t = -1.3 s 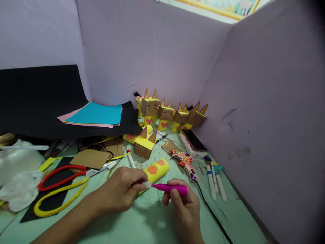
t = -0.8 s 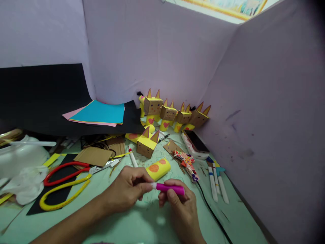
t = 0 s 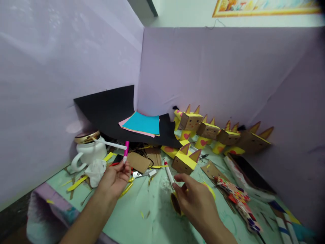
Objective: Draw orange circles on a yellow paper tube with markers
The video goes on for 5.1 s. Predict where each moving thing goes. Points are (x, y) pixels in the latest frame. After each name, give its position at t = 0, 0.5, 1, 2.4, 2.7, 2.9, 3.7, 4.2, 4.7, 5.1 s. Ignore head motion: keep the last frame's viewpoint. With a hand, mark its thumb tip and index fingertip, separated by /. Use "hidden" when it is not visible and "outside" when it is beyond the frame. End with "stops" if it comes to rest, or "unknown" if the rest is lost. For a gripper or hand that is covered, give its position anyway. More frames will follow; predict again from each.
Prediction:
yellow paper tube with orange circles: (178, 203) (178, 203) (178, 203) (209, 205) (199, 198) (196, 194) (198, 196) (200, 197) stops
white marker with red band: (169, 174) (167, 167) (181, 176) (241, 170) (255, 177) (290, 234) outside outside outside outside
left hand: (126, 164)/(124, 157) (120, 154)/(120, 149) (168, 161)/(170, 162) (200, 187)/(222, 214) (197, 191)/(208, 199) (192, 187)/(204, 195) (199, 193)/(203, 189) (207, 197)/(206, 191) stops
right hand: (176, 183)/(174, 180) (172, 178)/(170, 175) (183, 188)/(181, 186) (224, 178)/(232, 165) (234, 182)/(246, 174) (266, 212)/(271, 221) outside/(238, 242) (235, 242)/(230, 239) (233, 236)/(227, 236) (225, 237)/(219, 233)

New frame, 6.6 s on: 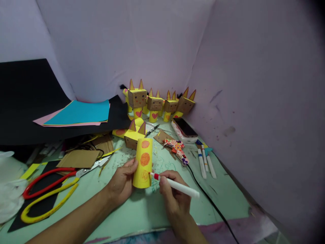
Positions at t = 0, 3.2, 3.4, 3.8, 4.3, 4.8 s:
white marker with red band: (175, 185) hidden (179, 124) (179, 149) (179, 193) (178, 196)

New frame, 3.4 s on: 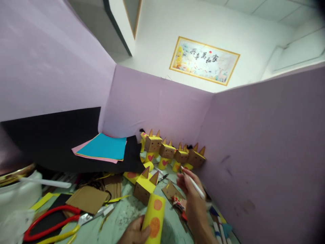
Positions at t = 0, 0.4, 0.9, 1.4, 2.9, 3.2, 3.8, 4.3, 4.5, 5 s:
yellow paper tube with orange circles: hidden (152, 222) (155, 233) (153, 232) (155, 235) (155, 234) (156, 234) (155, 233) stops
white marker with red band: (194, 184) (195, 218) outside outside outside outside outside outside outside outside

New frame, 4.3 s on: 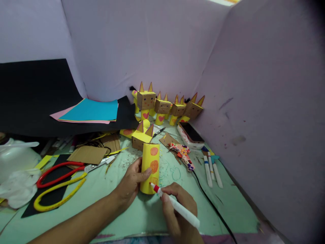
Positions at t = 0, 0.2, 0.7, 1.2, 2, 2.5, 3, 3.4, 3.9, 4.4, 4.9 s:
white marker with red band: (176, 205) (176, 206) (178, 203) (182, 196) (184, 199) (186, 200) (182, 199) (182, 199) (181, 196) stops
right hand: (165, 197)/(161, 197) (165, 196)/(160, 197) (166, 195)/(161, 198) (172, 186)/(168, 193) (173, 189)/(167, 191) (174, 188)/(168, 195) (172, 188)/(167, 192) (172, 188)/(167, 195) (170, 188)/(166, 194) stops

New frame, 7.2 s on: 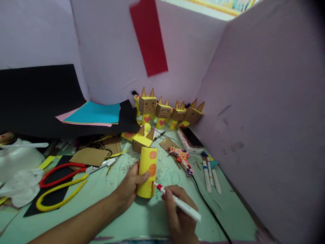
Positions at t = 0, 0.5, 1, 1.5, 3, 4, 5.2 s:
white marker with red band: (178, 201) (181, 202) (183, 201) (182, 201) (178, 205) (183, 205) (175, 202)
right hand: (168, 192)/(162, 197) (172, 191)/(165, 195) (175, 191)/(166, 198) (175, 191)/(167, 198) (169, 196)/(161, 198) (173, 194)/(166, 198) (166, 193)/(160, 198)

